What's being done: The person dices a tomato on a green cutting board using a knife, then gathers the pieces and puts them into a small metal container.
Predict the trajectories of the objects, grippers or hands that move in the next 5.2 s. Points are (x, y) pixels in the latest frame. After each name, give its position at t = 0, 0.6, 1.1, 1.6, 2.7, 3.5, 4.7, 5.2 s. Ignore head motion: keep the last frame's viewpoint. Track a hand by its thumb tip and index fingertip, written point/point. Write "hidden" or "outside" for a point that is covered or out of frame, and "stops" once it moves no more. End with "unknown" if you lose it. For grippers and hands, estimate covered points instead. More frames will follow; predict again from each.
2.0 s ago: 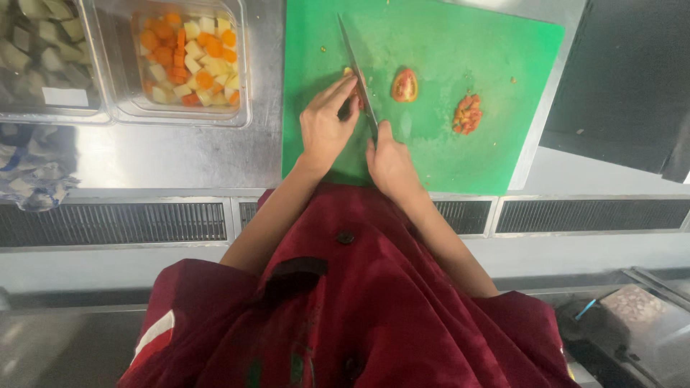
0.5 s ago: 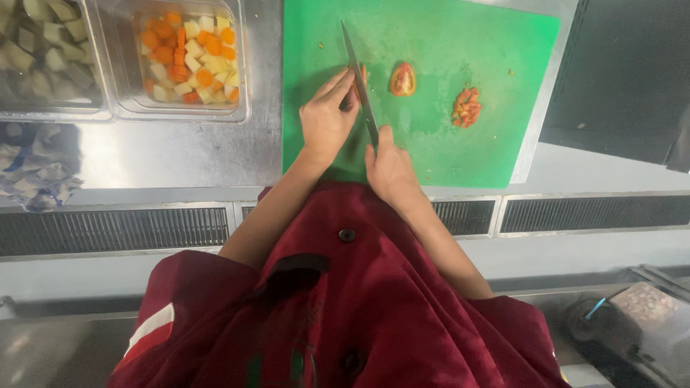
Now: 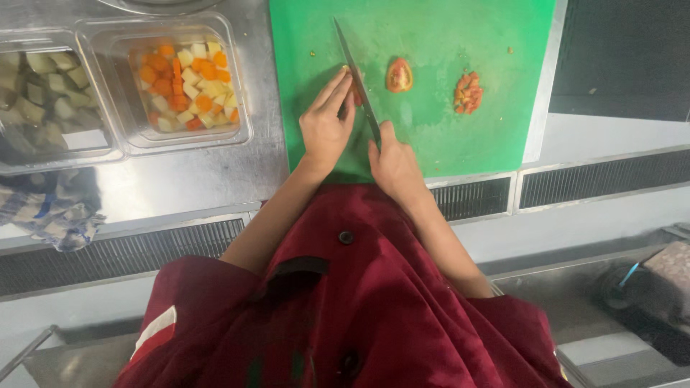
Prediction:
green-handled chef's knife: (361, 93) (361, 95) (359, 96) (359, 94) (354, 87) (404, 122) (376, 108) (372, 103)
sliced tomato pieces: (355, 88) (351, 83) (352, 80) (355, 78) (354, 75) (345, 72) (358, 85) (357, 86)
left hand: (349, 93)/(348, 72) (347, 87)/(343, 64) (347, 88)/(342, 65) (350, 86)/(346, 65) (347, 82)/(342, 63) (349, 84)/(342, 60) (355, 96)/(356, 86) (354, 96)/(354, 87)
right hand: (371, 143)/(382, 132) (368, 147)/(379, 138) (367, 149)/(378, 141) (368, 148)/(380, 137) (369, 139)/(379, 127) (408, 165)/(421, 157) (390, 149)/(399, 138) (388, 149)/(396, 136)

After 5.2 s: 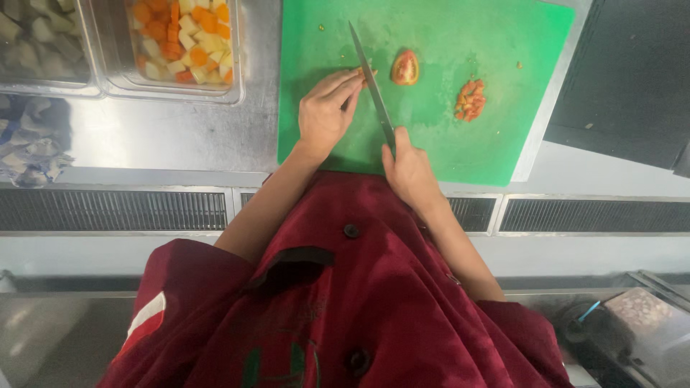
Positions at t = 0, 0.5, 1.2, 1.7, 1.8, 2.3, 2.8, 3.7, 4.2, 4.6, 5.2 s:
green-handled chef's knife: (376, 97) (364, 79) (361, 84) (373, 79) (374, 80) (373, 85) (366, 85) (375, 107) (377, 89) (373, 107) (381, 92)
sliced tomato pieces: (363, 75) (366, 72) (369, 71) (372, 71) (373, 70) (370, 68) (364, 67) (366, 67) (369, 65) (369, 65) (377, 65)
right hand: (385, 146)/(396, 134) (376, 131)/(386, 119) (370, 136)/(381, 123) (376, 128)/(388, 113) (379, 128)/(391, 115) (378, 131)/(389, 119) (371, 130)/(383, 117) (387, 152)/(396, 140) (384, 140)/(394, 127) (385, 155)/(396, 143) (385, 140)/(396, 127)

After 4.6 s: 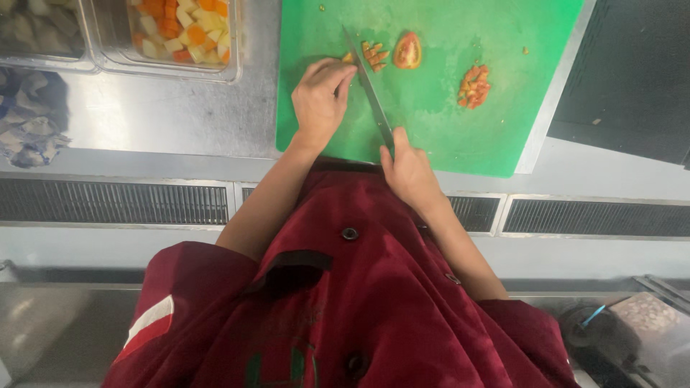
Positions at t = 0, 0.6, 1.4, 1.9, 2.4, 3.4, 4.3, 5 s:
green-handled chef's knife: (373, 99) (381, 84) (366, 98) (364, 81) (368, 69) (359, 94) (351, 84) (448, 112)
tomato wedge: (406, 51) (406, 51) (406, 51) (406, 51) (406, 51) (406, 51) (406, 51) (421, 55)
left hand: (350, 73)/(351, 67) (354, 75)/(354, 69) (342, 71)/(346, 61) (341, 70)/(341, 61) (342, 71)/(340, 63) (336, 77)/(338, 69) (339, 82)/(339, 76) (416, 75)/(427, 35)
right hand: (383, 148)/(394, 137) (384, 133)/(395, 120) (375, 145)/(387, 135) (375, 131)/(386, 117) (373, 119)/(385, 103) (372, 140)/(382, 125) (365, 131)/(375, 118) (437, 147)/(457, 139)

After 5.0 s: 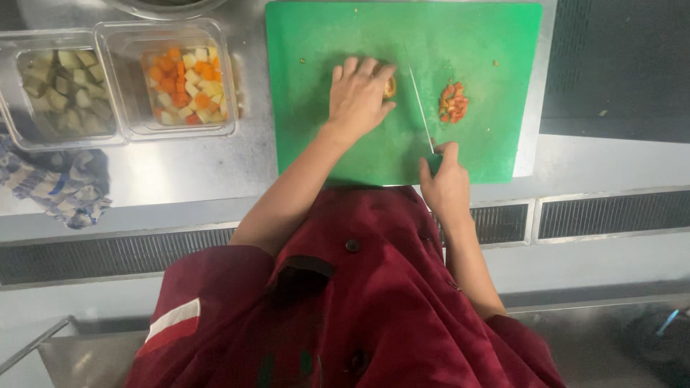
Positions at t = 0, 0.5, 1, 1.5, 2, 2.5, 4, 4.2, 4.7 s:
green-handled chef's knife: (426, 127) (421, 116) (351, 117) (341, 129) (421, 124) (419, 131) (447, 132) (435, 141) (459, 121)
sliced tomato pieces: (358, 98) (358, 98) (358, 98) (358, 98) (429, 94) (451, 106) (457, 103) (455, 100) (465, 91)
tomato wedge: (388, 84) (347, 101) (324, 132) (294, 126) (325, 122) (329, 128) hidden (415, 93) (389, 103)
left hand: (389, 101)/(390, 66) (352, 115)/(357, 81) (326, 138)/(335, 124) (296, 132)/(299, 113) (327, 130)/(335, 116) (334, 135)/(335, 111) (457, 97)/(452, 91) (430, 77)/(431, 71) (395, 101)/(407, 89)
right hand: (422, 160)/(439, 150) (423, 153)/(436, 144) (383, 152)/(382, 116) (366, 162)/(367, 143) (412, 166)/(420, 157) (421, 174)/(433, 161) (462, 172)/(471, 148) (453, 180)/(456, 155) (468, 171)/(478, 148)

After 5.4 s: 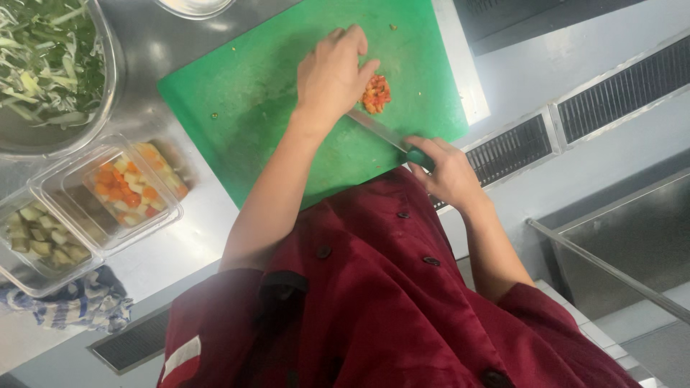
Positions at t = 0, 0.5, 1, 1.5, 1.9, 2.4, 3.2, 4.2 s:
green-handled chef's knife: (375, 127) (366, 100) (334, 37) outside outside outside outside outside
sliced tomato pieces: (373, 95) outside stops
tomato wedge: (281, 123) (270, 114) (195, 52) outside outside outside outside outside
left hand: (368, 68)/(354, 50) (268, 123)/(249, 84) (204, 75)/(166, 24) outside outside outside outside outside
right hand: (413, 164)/(408, 136) (385, 149)/(386, 137) (342, 98)/(347, 93) outside outside outside outside outside

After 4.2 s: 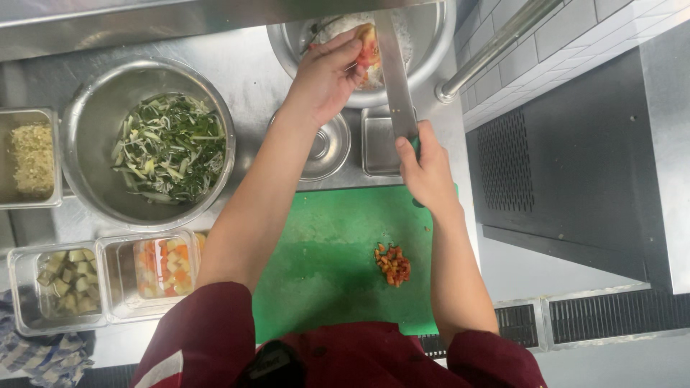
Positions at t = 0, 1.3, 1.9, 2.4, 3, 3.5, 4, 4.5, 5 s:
green-handled chef's knife: (400, 99) (387, 104) (383, 92) (375, 80) (373, 75) (369, 71) stops
tomato wedge: (367, 44) (345, 52) (354, 57) (352, 53) (352, 45) (350, 40) (345, 36) stops
left hand: (354, 44)/(366, 30) (343, 57)/(338, 34) (353, 63)/(349, 41) (351, 59)/(347, 36) (345, 53)/(346, 29) (340, 53)/(344, 24) (335, 48)/(339, 22) (337, 45)/(342, 19) (341, 41)/(343, 11)
right hand: (400, 139)/(404, 135) (389, 143)/(395, 139) (380, 122)/(383, 121) (372, 103)/(373, 104) (369, 95)/(365, 87) (364, 88)/(362, 83) (359, 86)/(359, 82) (363, 84)/(358, 76) (370, 83)/(366, 85)

